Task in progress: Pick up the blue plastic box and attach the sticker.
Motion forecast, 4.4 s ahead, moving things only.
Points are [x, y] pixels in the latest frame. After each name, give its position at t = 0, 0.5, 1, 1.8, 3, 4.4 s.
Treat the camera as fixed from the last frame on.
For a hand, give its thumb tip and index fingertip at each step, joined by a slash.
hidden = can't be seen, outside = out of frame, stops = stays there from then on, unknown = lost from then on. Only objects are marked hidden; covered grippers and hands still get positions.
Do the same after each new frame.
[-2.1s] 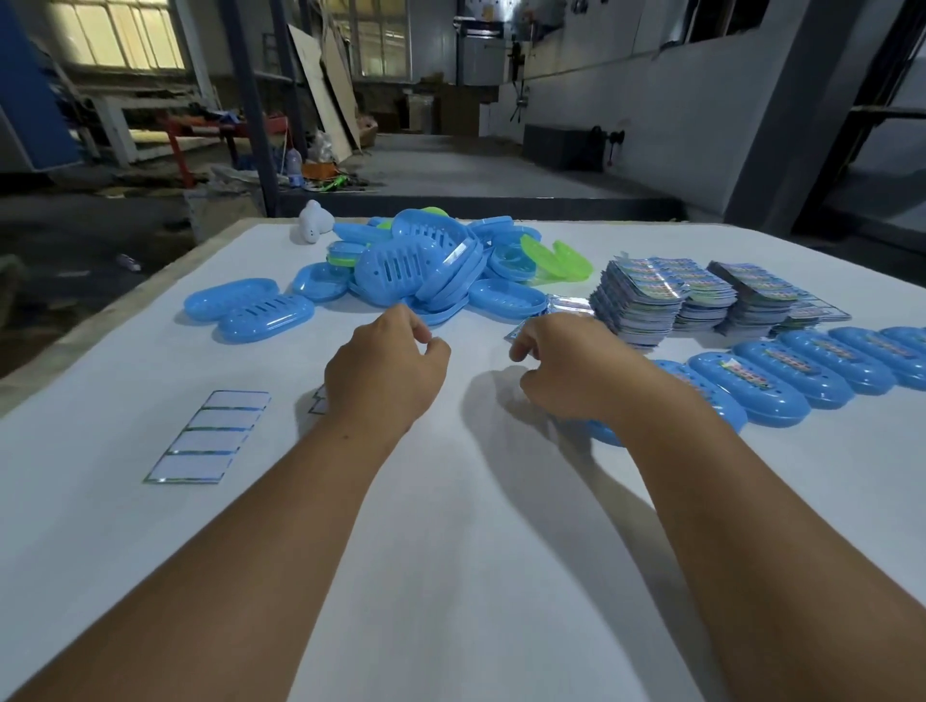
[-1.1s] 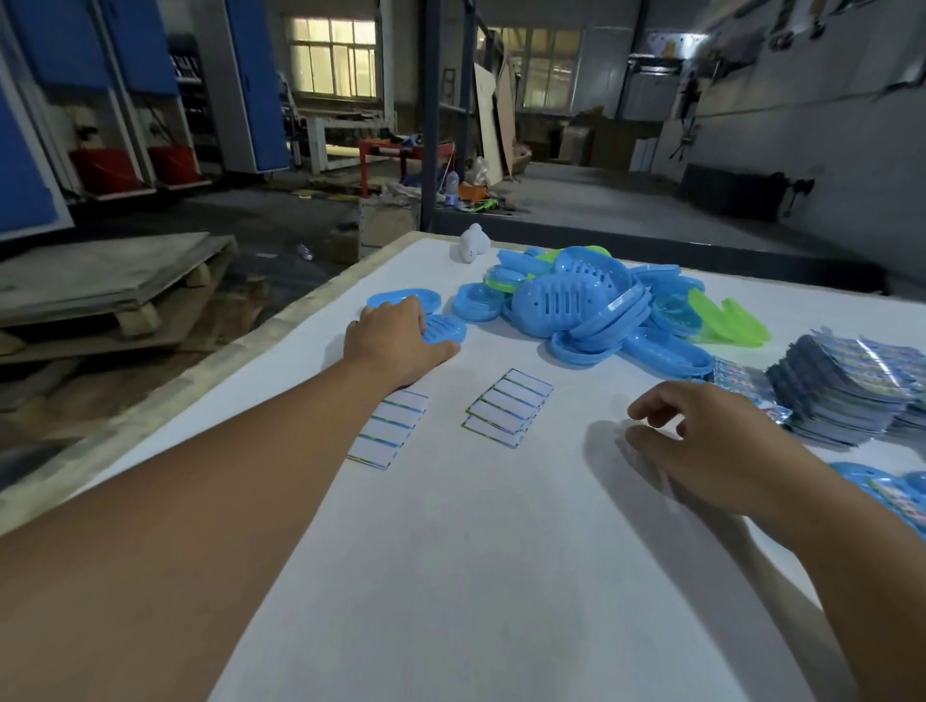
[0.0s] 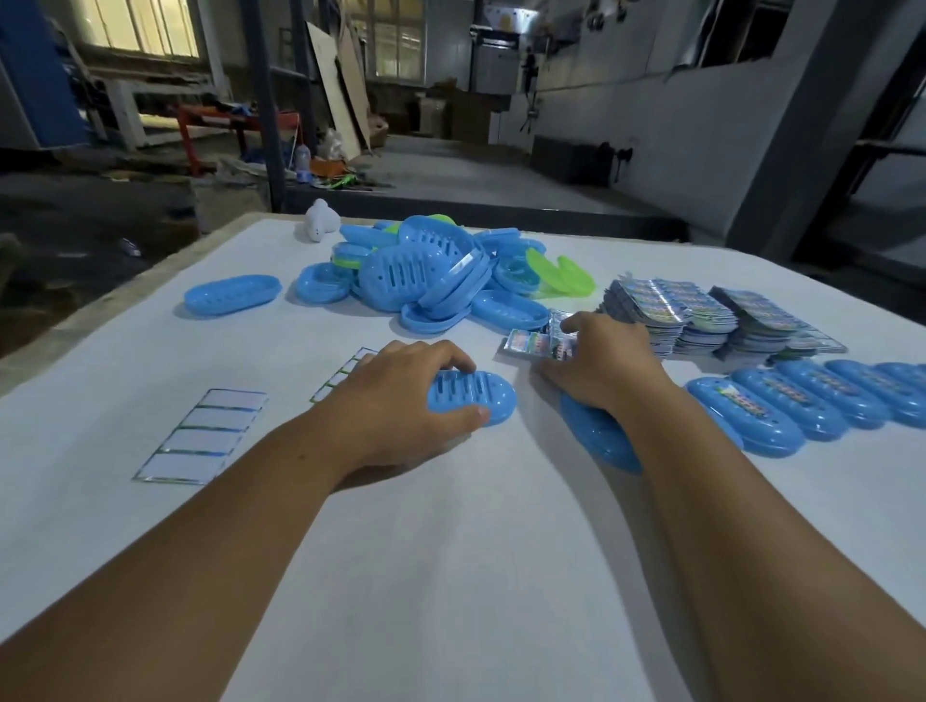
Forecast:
sheet of colorful stickers: [535, 344] [482, 358] [458, 363] [460, 367] [461, 380] [372, 398]
left hand: [484, 410]/[473, 369] [443, 312]/[444, 340] [437, 329]/[435, 320] [436, 329]/[442, 340] [444, 332]/[446, 340] [435, 295]/[439, 326]
right hand: [540, 358]/[560, 337] [512, 343]/[484, 328] [496, 315]/[486, 283] [479, 327]/[489, 311] [485, 315]/[485, 340] [470, 304]/[472, 311]

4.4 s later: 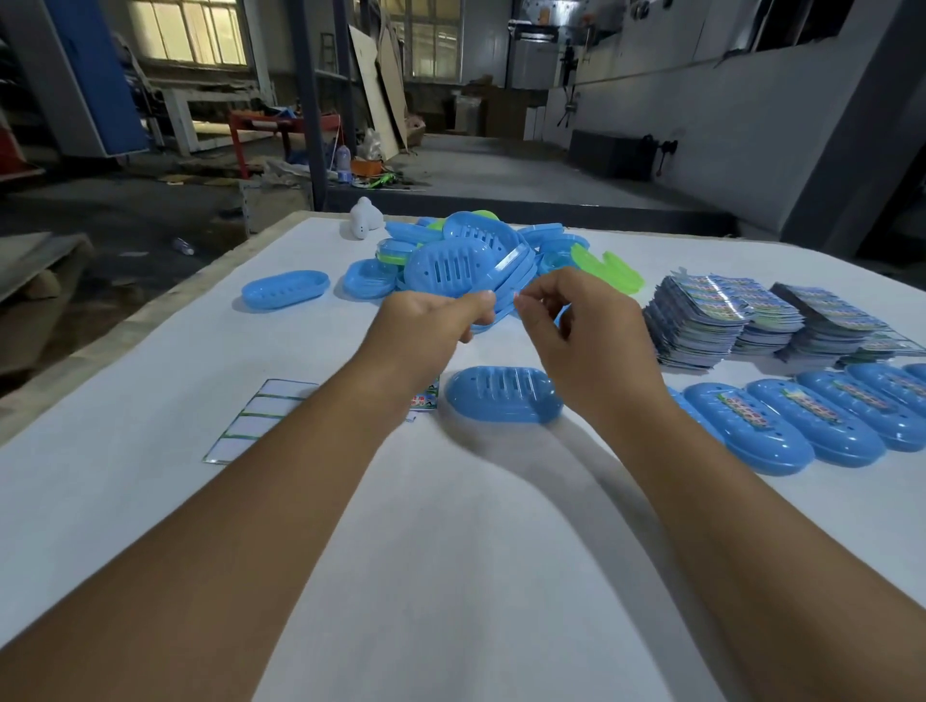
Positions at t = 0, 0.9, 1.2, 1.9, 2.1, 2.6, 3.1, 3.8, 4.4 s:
small colorful sticker: [509, 301] [484, 316] [484, 310] [506, 333] [508, 350] [508, 380] stops
left hand: [488, 290]/[491, 321] [478, 316]/[484, 327] [463, 314]/[456, 341] [480, 323]/[474, 349] [494, 343]/[476, 371] [498, 372]/[479, 399] [488, 372]/[467, 391] [498, 362]/[466, 362] [483, 346]/[459, 355]
right hand: [523, 299]/[525, 307] [493, 311]/[493, 309] [493, 324]/[487, 321] [527, 328]/[550, 355] [521, 343]/[561, 372] [517, 374]/[540, 394] [522, 371]/[546, 397] [517, 365]/[554, 384] [517, 358]/[535, 356]

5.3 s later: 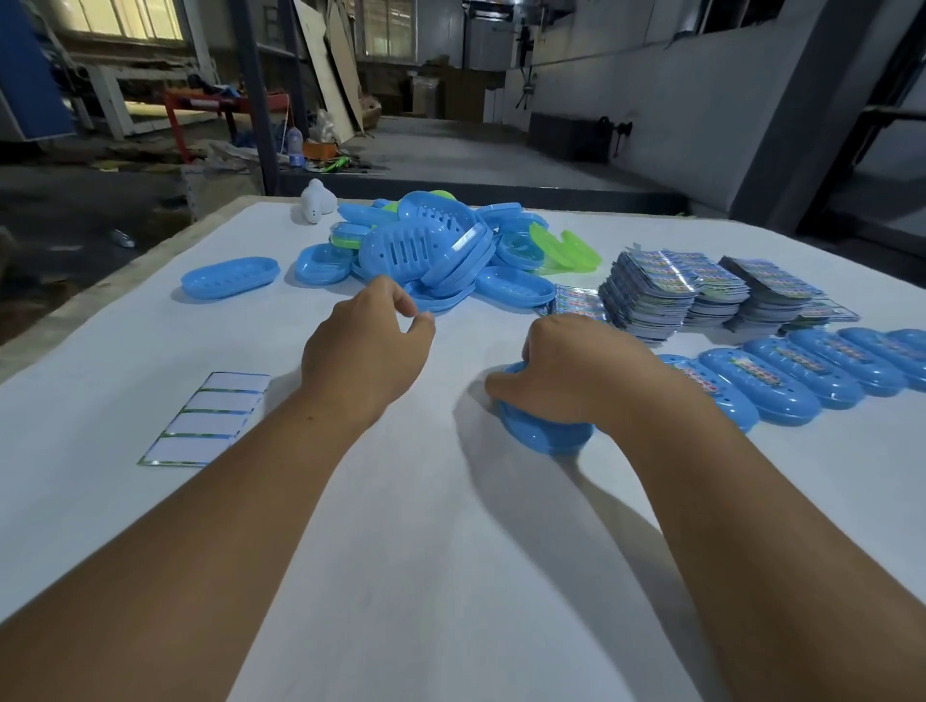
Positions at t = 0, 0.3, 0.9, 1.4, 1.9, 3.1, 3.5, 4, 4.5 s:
blue slotted plastic box: [544, 414] [588, 414] hidden hidden hidden [608, 415] stops
blue slotted plastic box: [401, 252] [401, 252] [401, 252] [404, 251] [446, 264] [473, 368] stops
sheet of colorful stickers: hidden hidden hidden hidden [380, 372] hidden [372, 371] [373, 365] [444, 318]
left hand: [423, 306]/[404, 311] [423, 309]/[405, 320] [416, 308]/[413, 296] [431, 307]/[419, 301] [405, 244]/[408, 268] [464, 360]/[456, 337] [392, 352]/[342, 341] [387, 359]/[350, 311] [452, 300]/[439, 307]
right hand: [493, 374]/[542, 381] [538, 373]/[555, 366] [545, 361]/[525, 345] [527, 350]/[502, 323] [520, 329]/[509, 292] [477, 401]/[483, 346] [465, 386]/[479, 344] [465, 384]/[480, 345] [471, 297]/[477, 278]

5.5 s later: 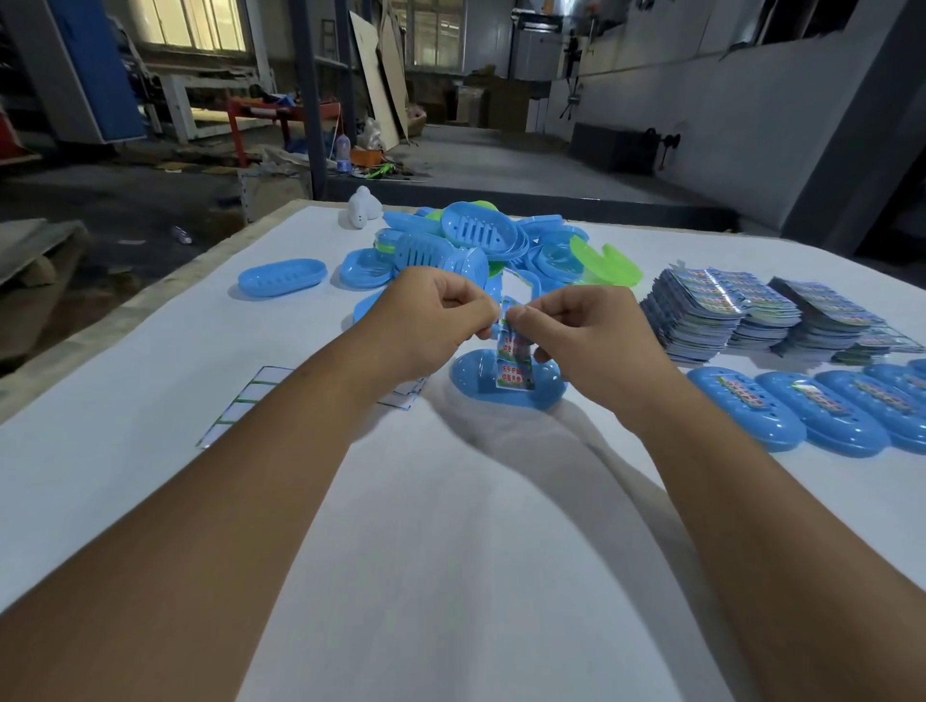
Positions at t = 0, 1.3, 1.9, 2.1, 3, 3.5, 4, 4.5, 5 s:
sheet of colorful stickers: [515, 331] [455, 339] [411, 378] [398, 384] [410, 412] stops
small colorful sticker: [509, 316] [519, 323] [525, 334] [517, 337] [509, 319] [513, 325] [508, 357] [509, 363] hidden
small colorful sticker: hidden [458, 343] [409, 387] [394, 391] hidden hidden hidden hidden hidden
left hand: [494, 307]/[496, 325] [418, 308]/[413, 338] [377, 345]/[372, 365] [360, 350]/[351, 356] [518, 310]/[508, 327] [493, 310]/[480, 335] [498, 347]/[486, 364] [494, 352]/[477, 369] [495, 347]/[473, 358]
right hand: [508, 308]/[519, 332] [545, 321]/[539, 345] [544, 326]/[544, 352] [532, 328]/[536, 351] [522, 302]/[511, 333] [537, 326]/[552, 354] [518, 353]/[552, 379] [520, 358]/[553, 381] [523, 353]/[558, 372]

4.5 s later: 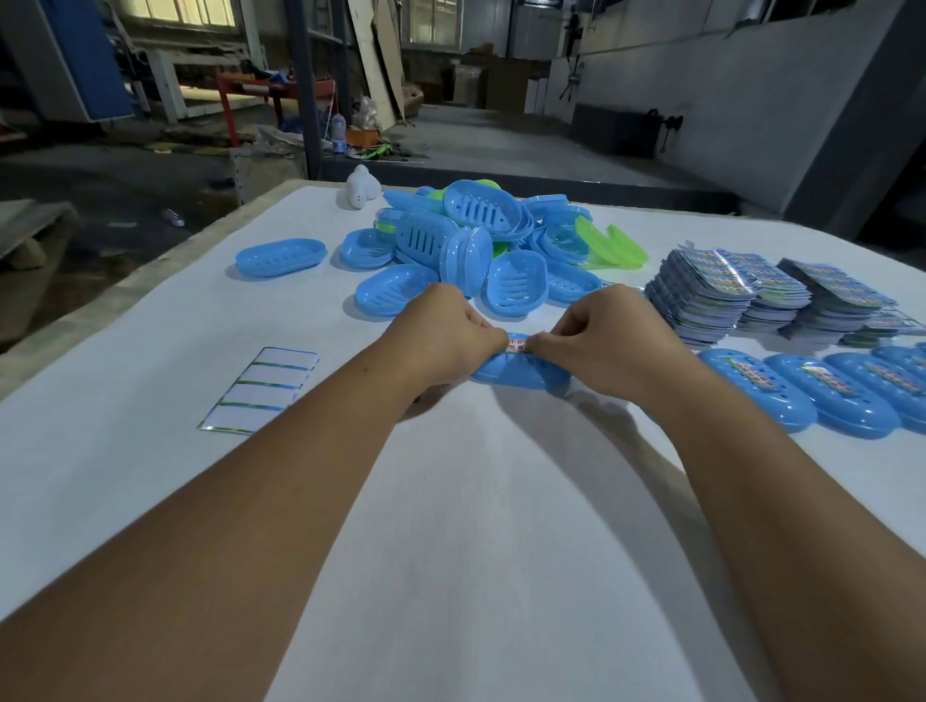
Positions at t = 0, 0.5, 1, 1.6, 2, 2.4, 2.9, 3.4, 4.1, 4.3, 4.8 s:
blue slotted plastic box: [517, 365] [520, 366] [521, 366] [518, 361] [545, 376] [611, 397] [676, 411] hidden hidden hidden hidden
blue slotted plastic box: [517, 282] [517, 282] [517, 282] [517, 282] [517, 282] [517, 282] [517, 282] [517, 282] [523, 291] [527, 316] [526, 358]
left hand: [501, 333]/[483, 350] [502, 328]/[479, 339] [505, 321]/[481, 323] [471, 291]/[448, 303] [473, 302]/[452, 305] [477, 307]/[455, 309] [478, 308]/[456, 314] [477, 312]/[456, 316] [532, 341]/[511, 240] [537, 366]/[525, 290] [532, 383]/[533, 329]
right hand: [528, 339]/[561, 362] [530, 334]/[566, 353] [524, 332]/[586, 347] [526, 313]/[538, 315] [501, 366]/[520, 335] [569, 359]/[613, 361] [647, 349]/[622, 322] [520, 335]/[505, 289] [580, 255]/[571, 290] [587, 280]/[584, 319] [566, 285]/[578, 285]

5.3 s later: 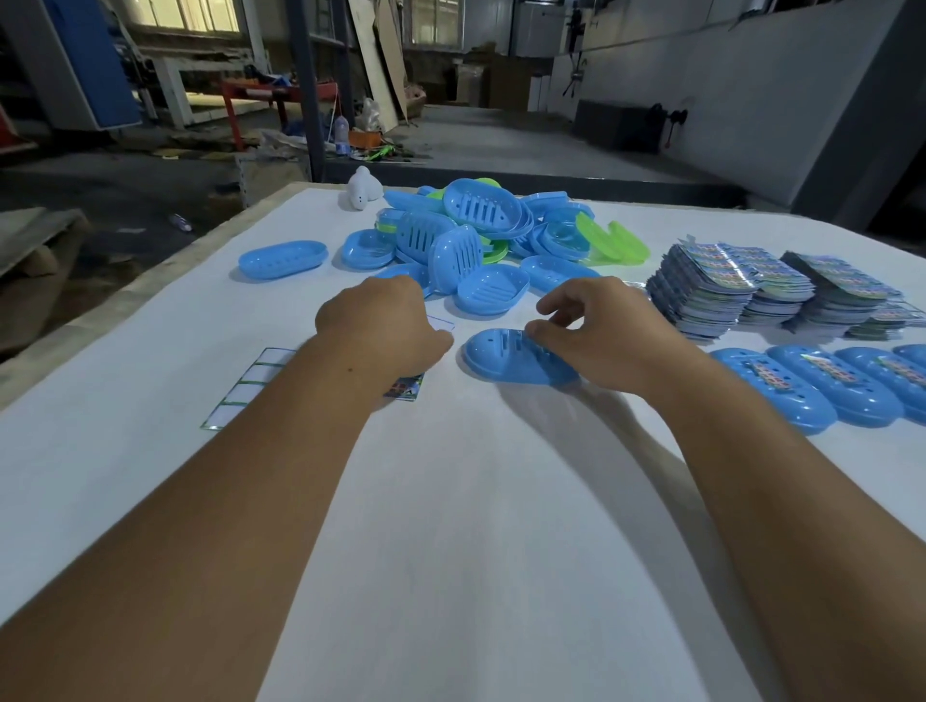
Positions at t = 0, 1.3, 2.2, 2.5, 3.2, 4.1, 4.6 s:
sheet of colorful stickers: [408, 376] [394, 353] [523, 266] [520, 271] [519, 279] [511, 280] [482, 296]
small colorful sticker: hidden [392, 359] [520, 280] [518, 285] [515, 293] [521, 298] [529, 308]
left hand: [439, 329]/[406, 315] [411, 306]/[388, 301] [487, 275]/[476, 244] [489, 275]/[477, 245] [508, 295]/[491, 271] [477, 275]/[471, 269] [452, 289]/[443, 276]
right hand: [528, 322]/[539, 308] [529, 321]/[538, 311] [532, 284]/[531, 280] [528, 289]/[525, 274] [518, 297]/[513, 319] [537, 299]/[530, 328] [547, 311]/[545, 339]

